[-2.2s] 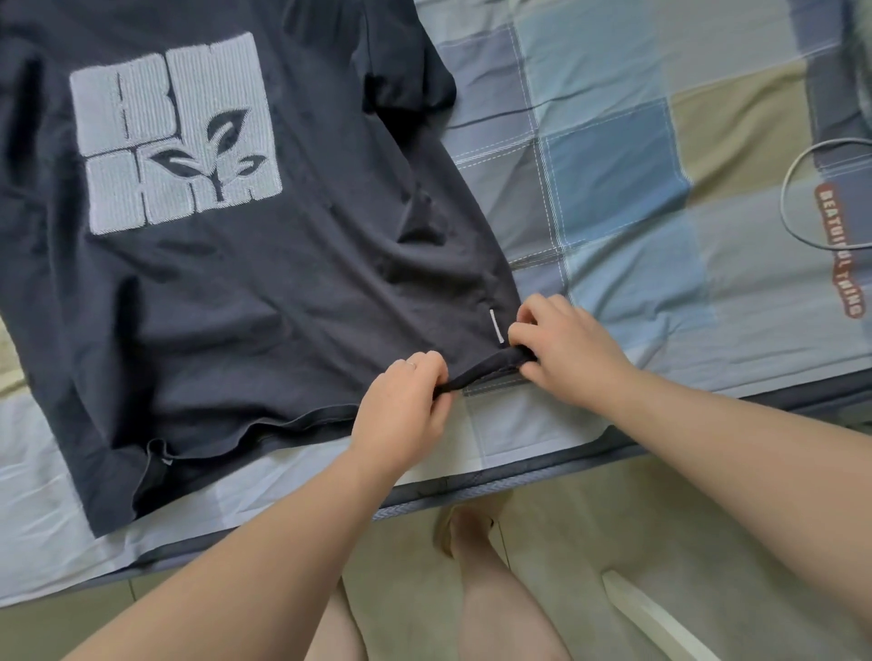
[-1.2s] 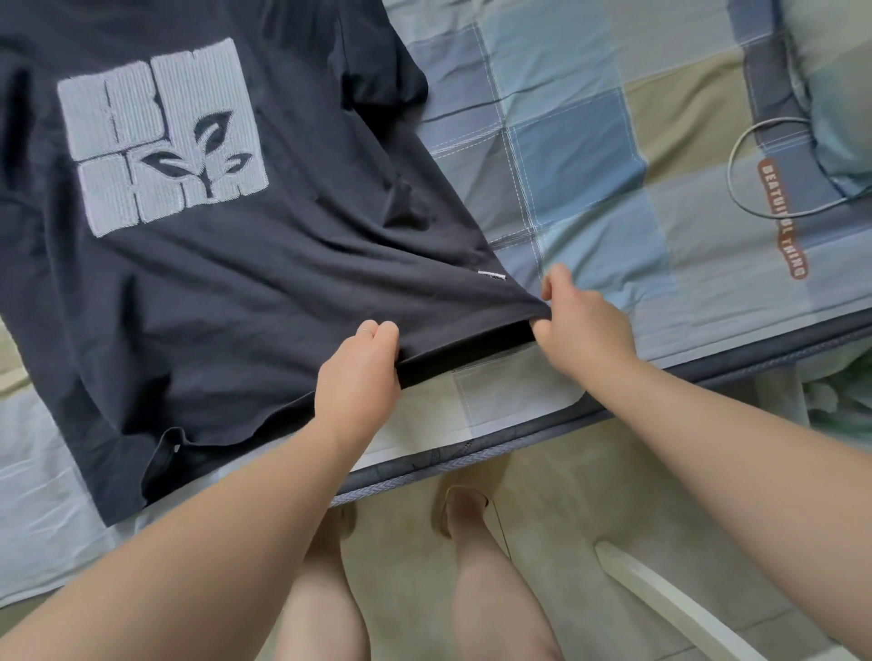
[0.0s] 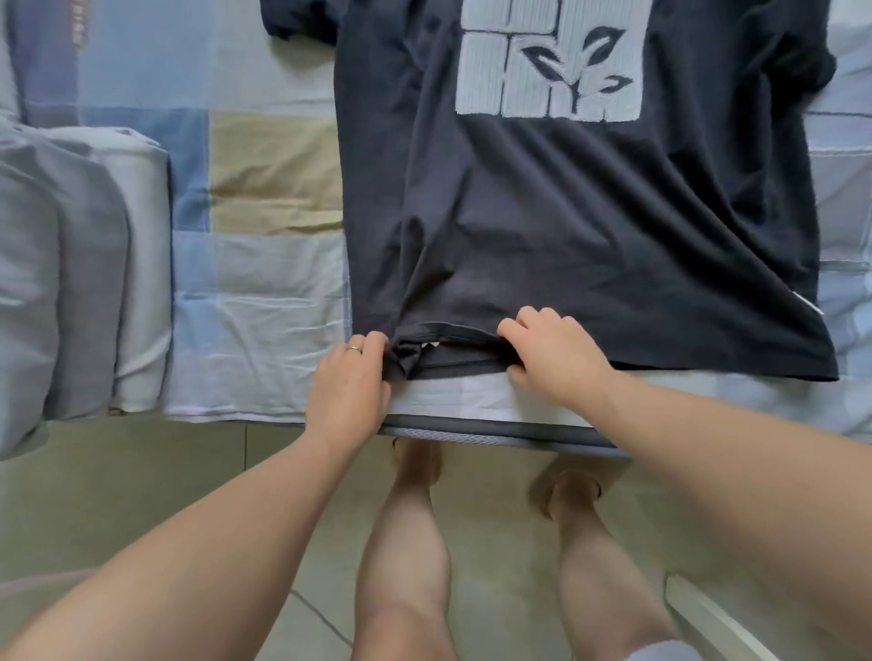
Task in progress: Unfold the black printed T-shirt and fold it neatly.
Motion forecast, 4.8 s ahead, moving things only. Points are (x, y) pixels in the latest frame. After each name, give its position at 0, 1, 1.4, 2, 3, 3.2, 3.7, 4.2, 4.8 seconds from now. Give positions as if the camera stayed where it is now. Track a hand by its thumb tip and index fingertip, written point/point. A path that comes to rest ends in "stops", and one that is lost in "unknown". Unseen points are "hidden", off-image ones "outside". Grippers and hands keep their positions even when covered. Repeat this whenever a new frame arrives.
black printed T-shirt: (572, 150) (539, 83) (531, 49) (475, 37) (457, 32) (463, 26) (534, 129) (603, 98) (629, 59)
left hand: (376, 383)/(379, 355) (325, 315)/(327, 301) (284, 62)/(243, 57) outside outside outside (592, 73)/(582, 18) (753, 5)/outside (741, 13)/outside
right hand: (512, 358)/(506, 332) (464, 299)/(454, 252) (406, 113)/(401, 54) outside (349, 34)/outside (342, 39)/outside (694, 78)/(707, 16) (842, 0)/(826, 12) outside

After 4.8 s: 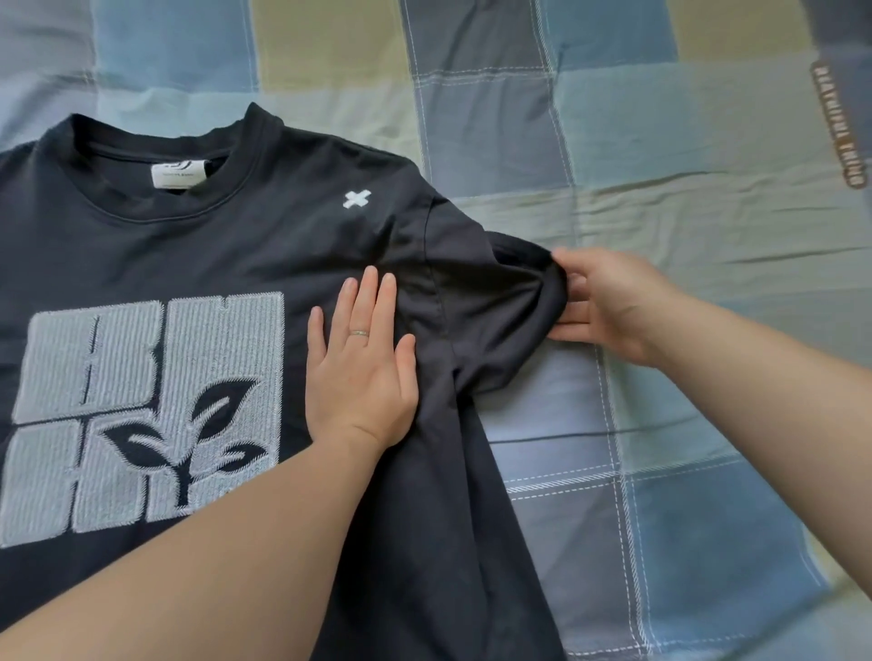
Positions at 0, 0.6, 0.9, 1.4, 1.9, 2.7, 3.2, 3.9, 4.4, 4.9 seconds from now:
black printed T-shirt: (204, 463) (202, 439) (207, 428) (228, 389) (246, 330) (249, 313) (255, 328) (204, 497) (171, 516) (170, 552)
left hand: (401, 336)/(381, 278) (401, 339)/(385, 283) (400, 340)/(384, 285) (409, 243)/(377, 195) (406, 240)/(381, 194) (404, 242)/(379, 195) (404, 241)/(380, 192) (493, 455)/(461, 375) outside/(462, 594) outside
right hand: (545, 254)/(532, 272) (529, 204)/(532, 236) (594, 212)/(606, 211) (577, 200)/(580, 192) (579, 175)/(572, 198) (590, 198)/(603, 197) (546, 315)/(542, 326) (585, 387)/(591, 386) outside outside

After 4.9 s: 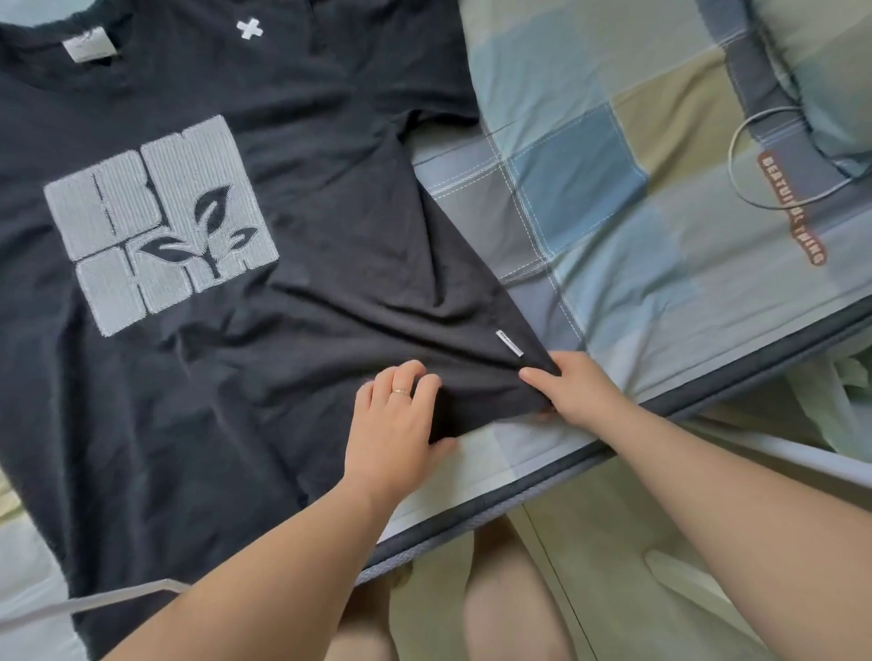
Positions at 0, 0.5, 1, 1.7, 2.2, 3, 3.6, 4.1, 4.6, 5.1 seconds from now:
black printed T-shirt: (218, 293) (218, 308) (223, 289) (223, 220) (180, 227) (243, 275) (103, 311) (21, 310) (150, 279) (182, 284)
left hand: (446, 450)/(427, 396) (406, 463)/(414, 462) (425, 281)/(418, 237) (314, 132)/(284, 95) (278, 147)/(251, 104) (221, 175)/(192, 138) outside outside outside outside
right hand: (521, 368)/(527, 379) (552, 377)/(558, 407) (515, 194)/(532, 198) (415, 32)/(417, 18) (313, 21)/(305, 9) (260, 140)/(267, 92) outside outside (46, 195)/(41, 147) outside

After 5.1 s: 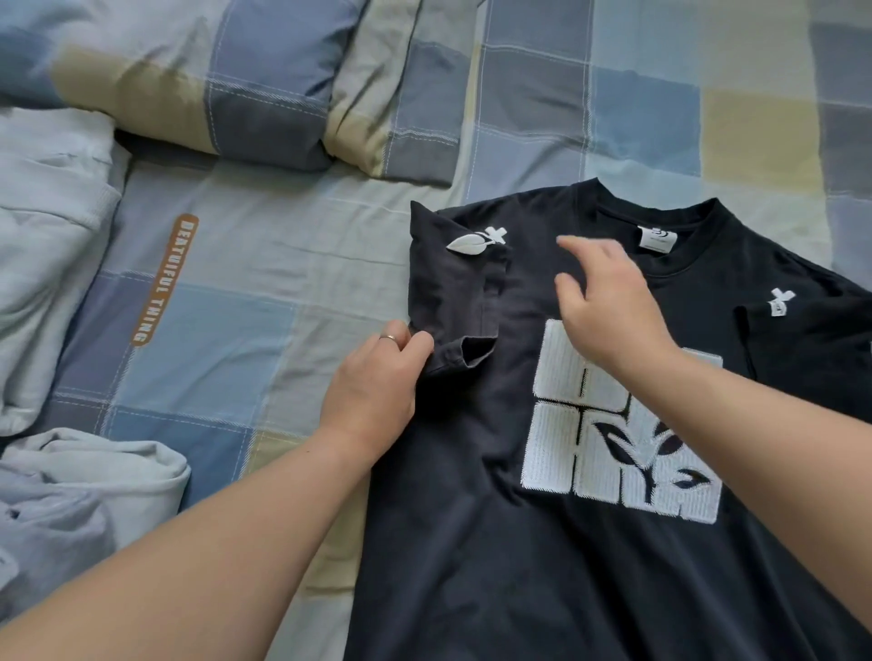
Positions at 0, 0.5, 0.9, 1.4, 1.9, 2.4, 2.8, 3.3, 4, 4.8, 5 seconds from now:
black printed T-shirt: (620, 477) (594, 478) (605, 483) (605, 483) (605, 483) (605, 483) (608, 520) (652, 564) hidden outside outside
left hand: (398, 385)/(412, 363) (399, 409)/(408, 399) (471, 409)/(450, 366) (468, 419)/(464, 361) (483, 612)/(476, 528) outside outside outside unknown
right hand: (561, 274)/(557, 238) (425, 311)/(418, 264) (437, 286)/(433, 235) (437, 293)/(438, 248) (630, 580)/(639, 513) outside outside outside unknown

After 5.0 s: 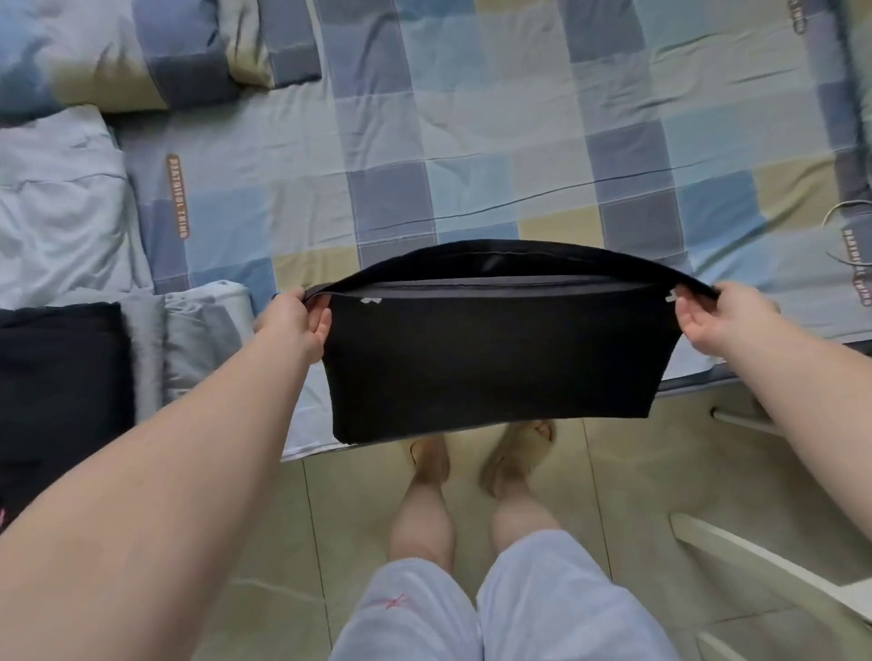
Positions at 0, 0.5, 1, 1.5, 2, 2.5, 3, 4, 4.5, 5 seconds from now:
black printed T-shirt: (497, 341) (482, 326) (477, 328) (477, 328) (477, 328) (477, 328) (476, 329) (481, 300) stops
left hand: (303, 294)/(306, 288) (344, 255)/(343, 254) (448, 297)/(444, 263) (432, 312)/(431, 277) (348, 338)/(306, 328) (351, 344)/(337, 347) (373, 413)/(355, 421) (332, 275)/(344, 279) (440, 305)/(433, 273) (378, 311)/(334, 285)
right hand: (712, 295)/(691, 285) (601, 245)/(595, 244) (485, 300)/(483, 266) (467, 312)/(461, 274) (510, 314)/(517, 279) (583, 344)/(611, 311) (599, 388)/(609, 386) (635, 269)/(626, 276) (488, 298)/(490, 266) (500, 308)/(503, 267)

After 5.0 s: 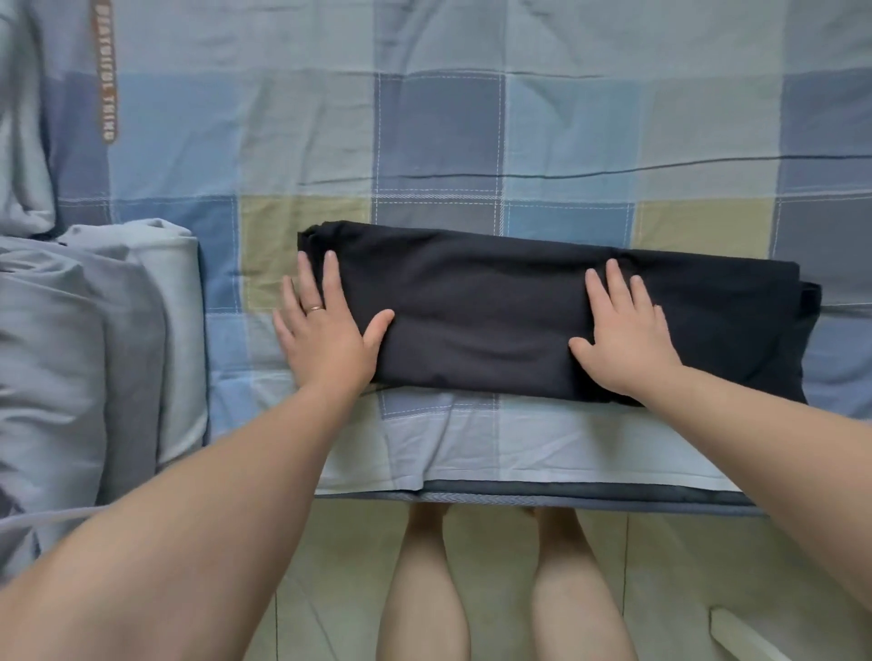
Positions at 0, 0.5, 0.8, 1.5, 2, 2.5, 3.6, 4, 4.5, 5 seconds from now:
black printed T-shirt: (545, 318) (550, 318) (562, 320) (730, 332) (679, 334) (659, 332) (464, 425) outside outside outside
left hand: (387, 310)/(324, 257) (360, 282)/(332, 302) (345, 276)/(327, 288) (656, 270)/(653, 259) (799, 375)/(807, 339) (598, 312)/(557, 304) (100, 568)/(176, 499) outside outside outside
right hand: (577, 336)/(595, 271) (584, 340)/(589, 273) (585, 344)/(588, 275) (768, 316)/(747, 287) outside (711, 349)/(729, 288) (781, 222)/(754, 143) unknown

